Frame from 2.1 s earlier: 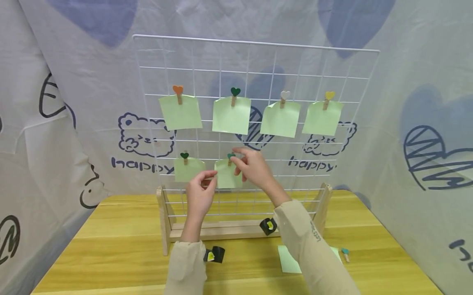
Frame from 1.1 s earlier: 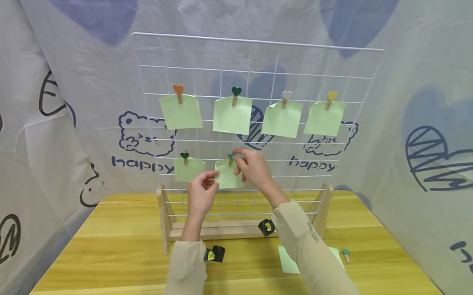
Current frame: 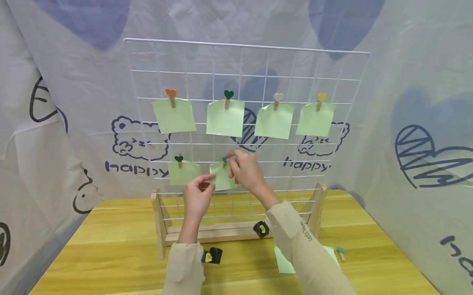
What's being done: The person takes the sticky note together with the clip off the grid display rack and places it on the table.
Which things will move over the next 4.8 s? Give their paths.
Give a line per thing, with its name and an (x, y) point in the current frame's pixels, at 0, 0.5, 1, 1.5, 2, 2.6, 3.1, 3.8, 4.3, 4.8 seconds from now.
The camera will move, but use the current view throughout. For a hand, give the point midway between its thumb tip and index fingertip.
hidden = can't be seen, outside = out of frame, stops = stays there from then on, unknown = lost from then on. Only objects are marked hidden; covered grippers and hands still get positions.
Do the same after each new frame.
light green sticky note: (223, 176) (223, 176) (224, 176) (224, 177) (225, 177) (227, 179) (228, 185) (230, 196) (231, 202) (236, 211)
teal heart wooden clip: (225, 162) (224, 162) (225, 162) (225, 157) (227, 159) (232, 165) (240, 175) (243, 188) (250, 196) (257, 205)
left hand: (215, 178) (214, 178) (214, 178) (213, 179) (214, 180) (216, 182) (217, 188) (219, 199) (221, 205) (224, 213)
right hand: (226, 158) (225, 157) (226, 156) (226, 153) (229, 155) (234, 163) (241, 169) (245, 184) (251, 190) (256, 199)

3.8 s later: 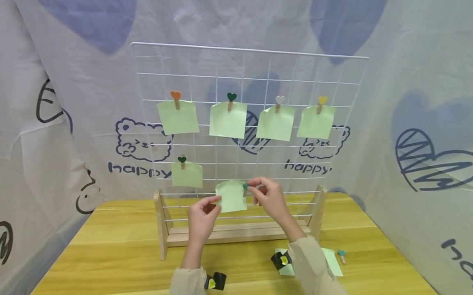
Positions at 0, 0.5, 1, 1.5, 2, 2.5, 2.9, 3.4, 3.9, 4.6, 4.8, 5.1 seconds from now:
light green sticky note: (231, 197) (233, 203) (237, 212) (238, 220) (242, 226) (247, 234) (251, 241) (257, 251) (256, 255) stops
teal heart wooden clip: (245, 189) (251, 197) (258, 207) (262, 216) (264, 223) (268, 235) (270, 242) (273, 249) (274, 254) (273, 257) stops
left hand: (220, 200) (222, 206) (226, 214) (226, 220) (230, 227) (236, 236) (239, 241) (245, 249) (246, 253) stops
right hand: (246, 185) (252, 192) (258, 201) (261, 210) (263, 217) (266, 226) (268, 232) (271, 239) (271, 243) (270, 247) stops

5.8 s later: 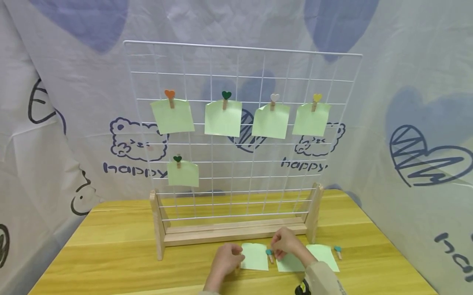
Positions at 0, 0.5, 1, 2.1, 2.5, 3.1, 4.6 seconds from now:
left hand: (241, 248) (234, 238) (228, 233) (213, 221) (208, 214) (201, 206) (173, 183)
right hand: (268, 241) (263, 233) (258, 229) (235, 214) (227, 207) (217, 197) (195, 170)

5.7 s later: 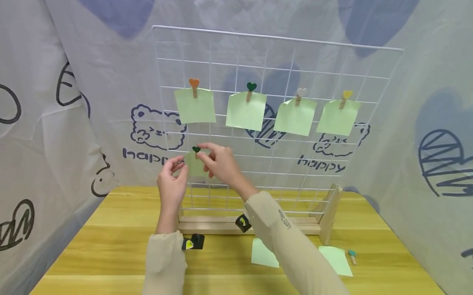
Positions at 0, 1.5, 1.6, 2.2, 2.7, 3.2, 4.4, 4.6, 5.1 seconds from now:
right hand: (198, 150) (197, 147) (197, 147) (197, 147) (197, 149) (197, 149) (198, 147) (199, 144) (208, 146)

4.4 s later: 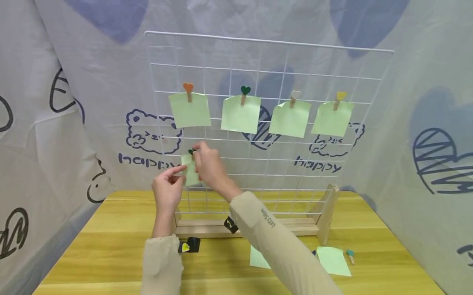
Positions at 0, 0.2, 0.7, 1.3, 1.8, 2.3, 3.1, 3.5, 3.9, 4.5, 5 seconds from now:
light green sticky note: (191, 170) (191, 170) (195, 172) (200, 180) (204, 194) (215, 207) (222, 225) (225, 234) (229, 244) (230, 252) (233, 252)
dark green heart wooden clip: (191, 154) (191, 152) (201, 153) (227, 182) (239, 197) (244, 208) (248, 227) (249, 235) (249, 245) (249, 250) (248, 250)
left hand: (185, 170) (186, 170) (187, 171) (190, 179) (194, 192) (204, 204) (211, 220) (215, 229) (220, 238) (219, 246) (222, 246)
right hand: (194, 150) (194, 148) (203, 149) (227, 176) (238, 190) (244, 201) (249, 218) (249, 226) (249, 235) (248, 240) (249, 239)

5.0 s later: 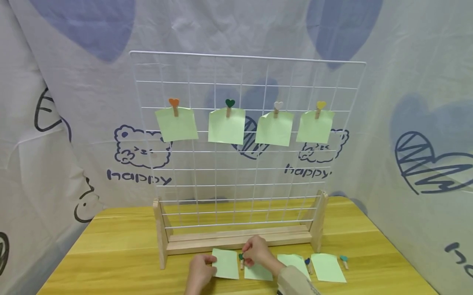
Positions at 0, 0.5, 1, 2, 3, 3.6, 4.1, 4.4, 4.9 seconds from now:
left hand: (215, 258) (216, 257) (212, 250) (205, 221) (198, 200) (194, 188) (191, 178) (187, 174) (175, 159)
right hand: (242, 249) (242, 250) (239, 242) (224, 221) (218, 210) (211, 195) (206, 186) (205, 182) (203, 172)

